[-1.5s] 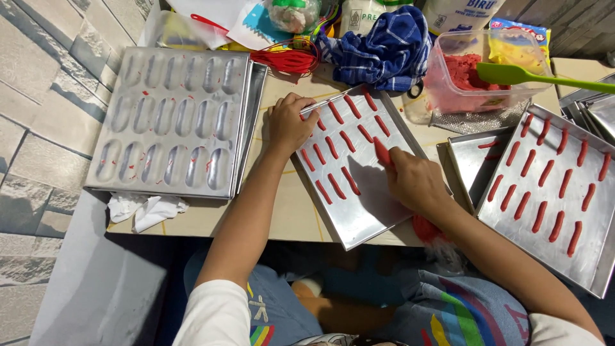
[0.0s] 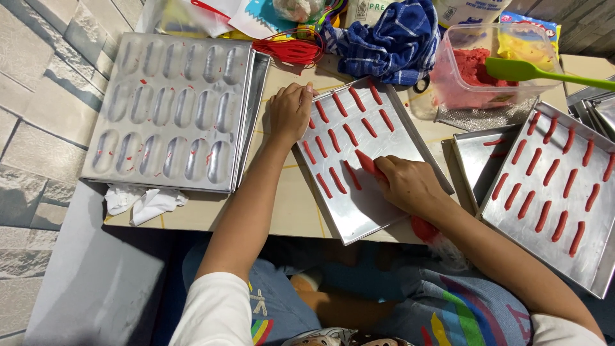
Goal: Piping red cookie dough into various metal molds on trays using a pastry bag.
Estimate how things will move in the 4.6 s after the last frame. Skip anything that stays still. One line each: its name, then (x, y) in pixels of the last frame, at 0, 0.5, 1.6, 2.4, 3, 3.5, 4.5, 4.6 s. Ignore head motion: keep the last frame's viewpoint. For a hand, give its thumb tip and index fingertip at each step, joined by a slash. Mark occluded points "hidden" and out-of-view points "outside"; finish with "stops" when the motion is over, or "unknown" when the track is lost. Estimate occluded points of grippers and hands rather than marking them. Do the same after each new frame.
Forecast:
piping bag of red dough: (381, 173) (399, 157) (385, 168) (381, 170) (382, 173) (386, 181) (402, 186) (408, 169)
right hand: (379, 176)/(380, 171) (401, 160)/(400, 156) (387, 170)/(384, 166) (389, 170)/(389, 172) (391, 173)/(392, 178) (393, 181)/(397, 189) (405, 186)/(406, 190) (406, 173)/(408, 176)

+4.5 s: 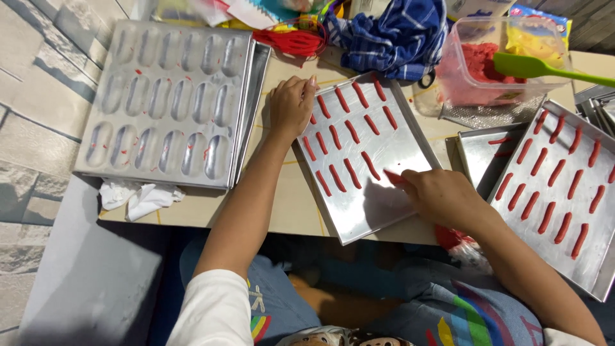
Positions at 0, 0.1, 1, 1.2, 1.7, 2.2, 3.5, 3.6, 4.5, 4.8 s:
piping bag of red dough: (405, 184) (411, 167) (423, 156) (437, 155) (456, 156) (465, 170) (420, 124) (434, 120) (424, 131) (427, 129)
left hand: (314, 79)/(316, 90) (313, 78)/(316, 90) (315, 61)/(314, 90) (307, 59)/(317, 88) (319, 71)/(314, 84) (385, 129)/(391, 124) (406, 156)/(409, 137) (403, 170)/(400, 156) (370, 161)/(364, 166) (367, 147)/(359, 152)
right hand: (408, 184)/(408, 188) (409, 171)/(411, 174) (414, 147)/(416, 144) (418, 155)/(431, 139) (460, 127)/(451, 119) (456, 156)/(465, 121) (442, 89)/(445, 81) (457, 89)/(464, 81) (418, 103)/(424, 129) (422, 117)/(435, 118)

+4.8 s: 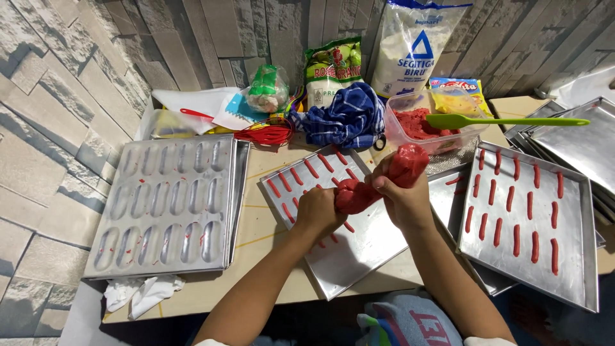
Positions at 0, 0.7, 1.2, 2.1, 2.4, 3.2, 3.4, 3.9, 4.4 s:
piping bag of red dough: (381, 185) (393, 183) (401, 188) (457, 213) (382, 222) (375, 218) stops
left hand: (340, 207)/(335, 212) (345, 210)/(341, 211) (359, 222)/(349, 220) (281, 155)/(287, 153) (285, 157)/(287, 152) (296, 159)/(294, 161) stops
right hand: (368, 178)/(380, 176) (376, 166)/(399, 170) (449, 153)/(418, 169) (445, 214)/(443, 186) (369, 230)/(373, 211) (370, 225)/(367, 211) (369, 225)/(371, 221) (362, 225)/(370, 229) (363, 223)/(372, 228)

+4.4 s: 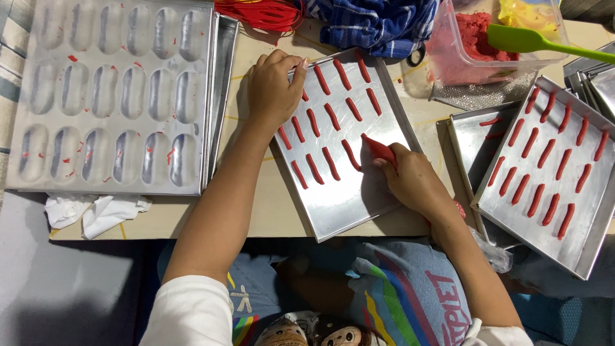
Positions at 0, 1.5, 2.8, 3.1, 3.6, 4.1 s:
piping bag of red dough: (387, 158) (400, 176) (412, 155) (411, 151) (405, 151) (402, 151)
right hand: (376, 159)/(384, 166) (392, 181)/(393, 181) (400, 159)/(404, 150) (412, 154)/(405, 151) (405, 151)/(405, 155) (399, 150)/(407, 162)

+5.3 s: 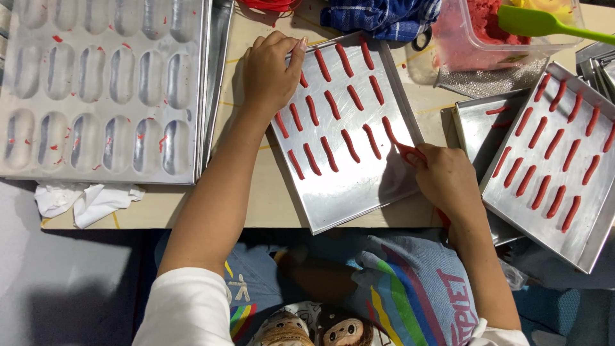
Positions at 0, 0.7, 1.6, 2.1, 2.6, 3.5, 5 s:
piping bag of red dough: (417, 159) (419, 167) (462, 179) (511, 216) (502, 219) (480, 213) (511, 201)
flat metal baking tray with red dough strips: (343, 131) (343, 130) (361, 150) stops
left hand: (303, 43)/(300, 44) (301, 42)/(300, 43) (303, 72)/(311, 71) (476, 271)/(463, 198) (464, 266)/(452, 236) (408, 260)/(396, 265) (436, 231)/(437, 232)
right hand: (422, 158)/(417, 167) (425, 167)/(419, 170) (462, 181)/(466, 147) (549, 223)/(600, 202) (573, 234)/(524, 157) (502, 207)/(495, 157) (557, 184)/(532, 174)

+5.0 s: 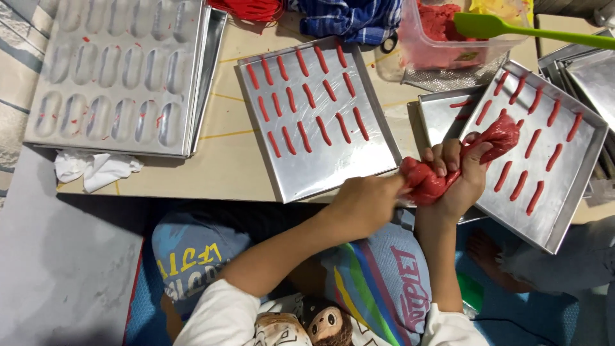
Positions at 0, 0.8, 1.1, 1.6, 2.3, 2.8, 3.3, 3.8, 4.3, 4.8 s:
piping bag of red dough: (452, 165) (431, 155) (419, 156) (419, 166) (419, 166) (424, 173) (414, 182) (397, 180) (440, 203) (572, 288)
flat metal baking tray with red dough strips: (315, 117) (315, 117) (315, 117) (315, 117) (315, 117) (315, 117) (315, 117) (315, 117) (315, 117) (287, 102)
left hand: (391, 196)/(394, 198) (395, 187)/(381, 190) (389, 187)/(368, 201) (390, 201)/(381, 215) (371, 210)/(363, 217) (374, 213)/(357, 222) (369, 226)/(372, 227) (362, 233)/(355, 227) (265, 160)/(255, 160) (236, 158)/(216, 138)
right hand: (488, 147)/(469, 141) (444, 149)/(434, 123) (387, 176)/(394, 135) (396, 166)/(395, 162) (402, 172)/(402, 137) (414, 171)/(418, 138) (401, 171)/(413, 149) (395, 166)/(395, 154) (488, 198)/(441, 180) outside

